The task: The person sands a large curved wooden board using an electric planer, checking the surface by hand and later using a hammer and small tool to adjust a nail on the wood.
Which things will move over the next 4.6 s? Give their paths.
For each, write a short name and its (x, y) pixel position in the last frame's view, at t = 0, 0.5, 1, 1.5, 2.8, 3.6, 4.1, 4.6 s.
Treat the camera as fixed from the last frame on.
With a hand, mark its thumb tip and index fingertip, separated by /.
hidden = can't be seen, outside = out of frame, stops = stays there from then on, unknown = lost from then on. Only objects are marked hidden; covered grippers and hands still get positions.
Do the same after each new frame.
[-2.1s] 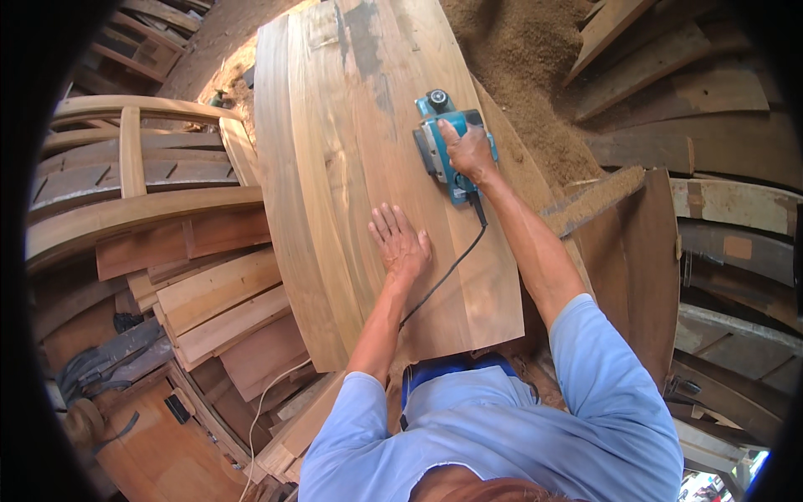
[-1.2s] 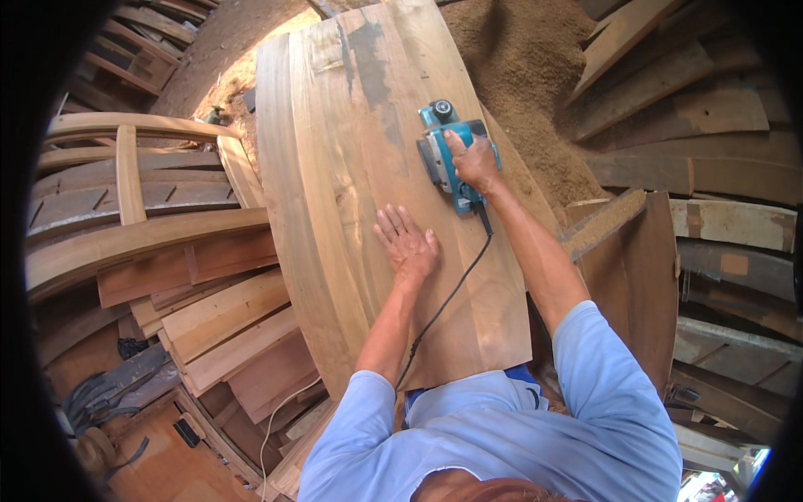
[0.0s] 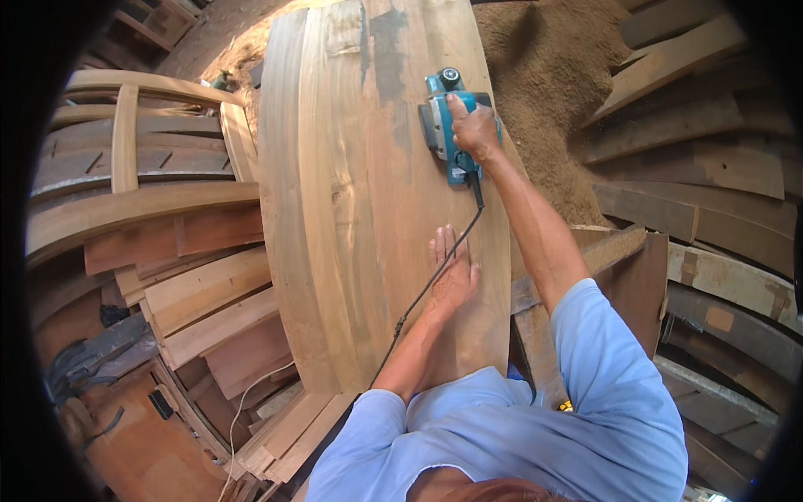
teal corded electric planer: (457, 127) (454, 114) (457, 104) (454, 93) (446, 61) (444, 42) (443, 31) (439, 23)
left hand: (476, 271)/(463, 237) (470, 263)/(450, 231) (466, 235)/(435, 206) unknown
right hand: (446, 96)/(453, 123) (446, 82)/(453, 111) (447, 72)/(456, 97) (445, 62)/(451, 89) (441, 28)/(447, 53) (440, 8)/(445, 30) outside/(438, 7) outside

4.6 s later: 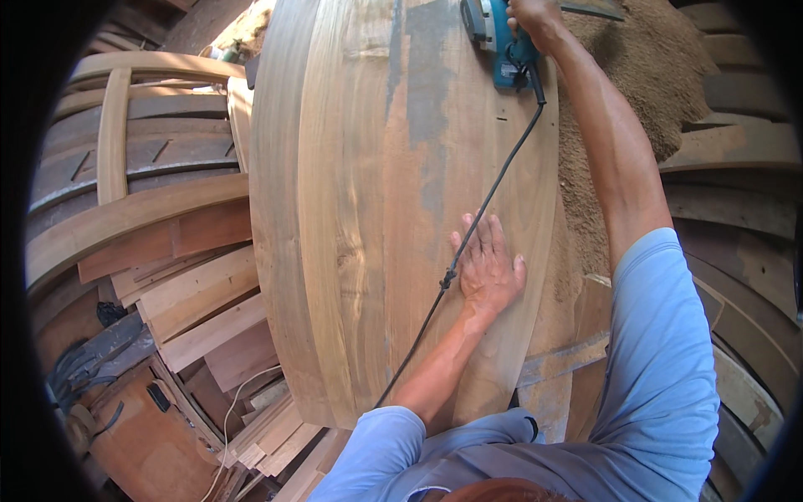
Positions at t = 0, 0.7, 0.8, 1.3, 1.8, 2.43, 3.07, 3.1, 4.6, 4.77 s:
teal corded electric planer: (506, 28) (506, 22) (507, 20) (506, 15) (504, 9) (591, 112) (584, 333) (580, 339) (497, 446) (493, 446)
left hand: (518, 261)/(488, 218) (521, 267)/(493, 224) (522, 268)/(493, 225) (522, 270)/(494, 225) (521, 271)/(492, 226) (512, 254)/(482, 213) (496, 267)/(485, 228) (493, 282)/(484, 245) (438, 431)/(452, 416) (431, 432)/(435, 414)
right hand: outside outside outside outside outside (607, 91)/(603, 111) (589, 334)/(585, 324) (585, 338)/(581, 330) (504, 452)/(496, 445) (499, 452)/(492, 445)

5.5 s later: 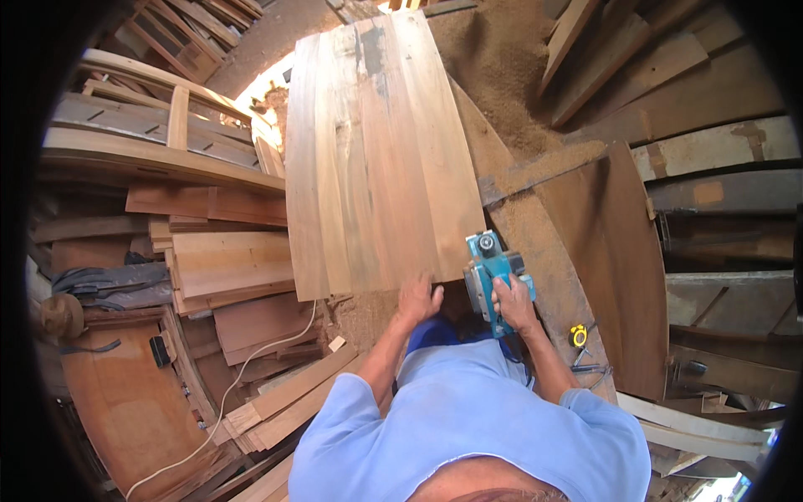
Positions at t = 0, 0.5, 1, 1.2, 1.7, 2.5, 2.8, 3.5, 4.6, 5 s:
teal corded electric planer: (494, 281) (477, 274) (476, 289) (472, 287) (464, 289) (454, 260) (453, 250) (447, 231) (438, 191) (433, 180)
left hand: (441, 291)/(435, 272) (420, 238)/(412, 211) (443, 343)/(444, 329) (459, 352)/(461, 339) (460, 365)/(466, 354) (450, 354)/(449, 342) (448, 351)/(447, 341) (440, 345)/(435, 337) (416, 334)/(410, 336) (413, 334)/(407, 336)
right hand: (495, 278)/(495, 289) (480, 276)/(480, 288) (476, 304)/(476, 307) (470, 304)/(472, 307) (461, 308)/(466, 309) (449, 269)/(459, 275) (447, 258)/(457, 266) (441, 231)/(449, 243) (431, 178)/(438, 194) (427, 163)/(434, 181)

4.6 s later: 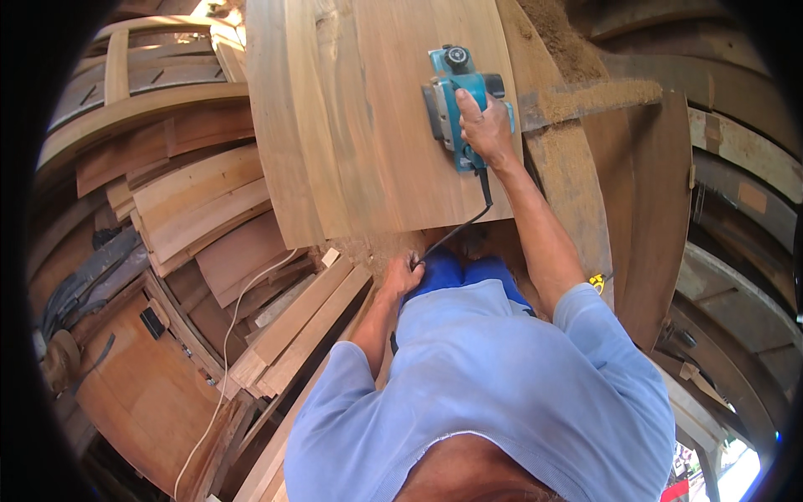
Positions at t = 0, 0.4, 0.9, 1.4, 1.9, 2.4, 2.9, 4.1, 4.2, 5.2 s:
teal corded electric planer: (464, 108) (459, 92) (457, 71) (451, 51) (448, 34) (444, 14) outside outside outside outside
left hand: (422, 264)/(414, 265) (419, 266)/(412, 267) (415, 260)/(406, 262) (404, 267)/(397, 267) (335, 225)/(327, 232) (349, 191)/(338, 190) (367, 180)/(353, 169) (464, 112)/(438, 77) (465, 112)/(438, 77) (469, 99)/(443, 64)
right hand: (457, 90)/(463, 110) (453, 70)/(459, 92) (450, 47)/(455, 68) (444, 25)/(450, 50) (440, 8)/(444, 34) outside/(439, 17) outside outside outside outside

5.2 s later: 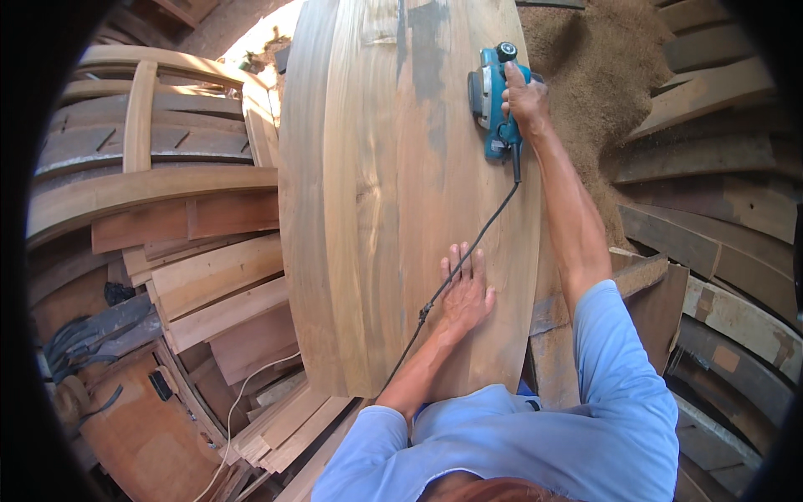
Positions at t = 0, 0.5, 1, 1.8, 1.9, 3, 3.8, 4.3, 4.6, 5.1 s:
teal corded electric planer: (503, 99) (507, 84) (503, 70) (501, 42) (501, 38) (502, 18) (505, 18) (505, 21) (505, 19) (503, 13)
left hand: (491, 290)/(476, 253) (498, 236)/(477, 200) (492, 233)/(469, 200) (494, 243)/(471, 209) (495, 245)/(472, 209) (500, 255)/(474, 221) (532, 220)/(504, 183) (538, 226)/(509, 187) stops
right hand: (505, 63)/(505, 85) (508, 47)/(508, 68) (503, 32)/(503, 58) (501, 7)/(502, 27) (501, 4)/(503, 22) outside outside outside outside outside

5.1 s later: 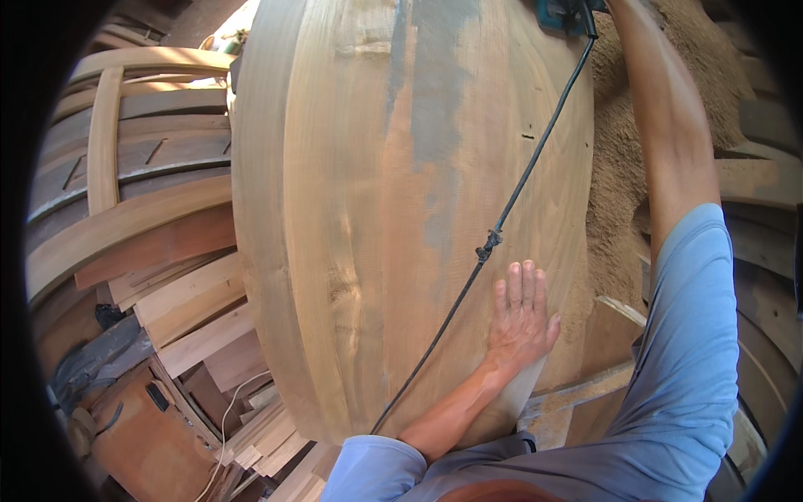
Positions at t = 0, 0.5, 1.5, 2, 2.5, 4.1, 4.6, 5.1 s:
teal corded electric planer: (563, 11) (648, 151) (551, 407) (500, 422) (497, 406) (502, 414) outside (474, 472)
left hand: (556, 320)/(535, 272) (542, 301)/(519, 255) (449, 426)/(448, 402) (422, 436)/(422, 429) (436, 318)/(422, 288) (426, 344)/(408, 318) (445, 418)/(476, 408) (407, 467)/(459, 457)
right hand: outside (682, 137)/(668, 153) (560, 404)/(557, 399) (502, 421)/(503, 415) (481, 424)/(489, 412) (492, 434)/(502, 417) outside (504, 478)/(493, 470)

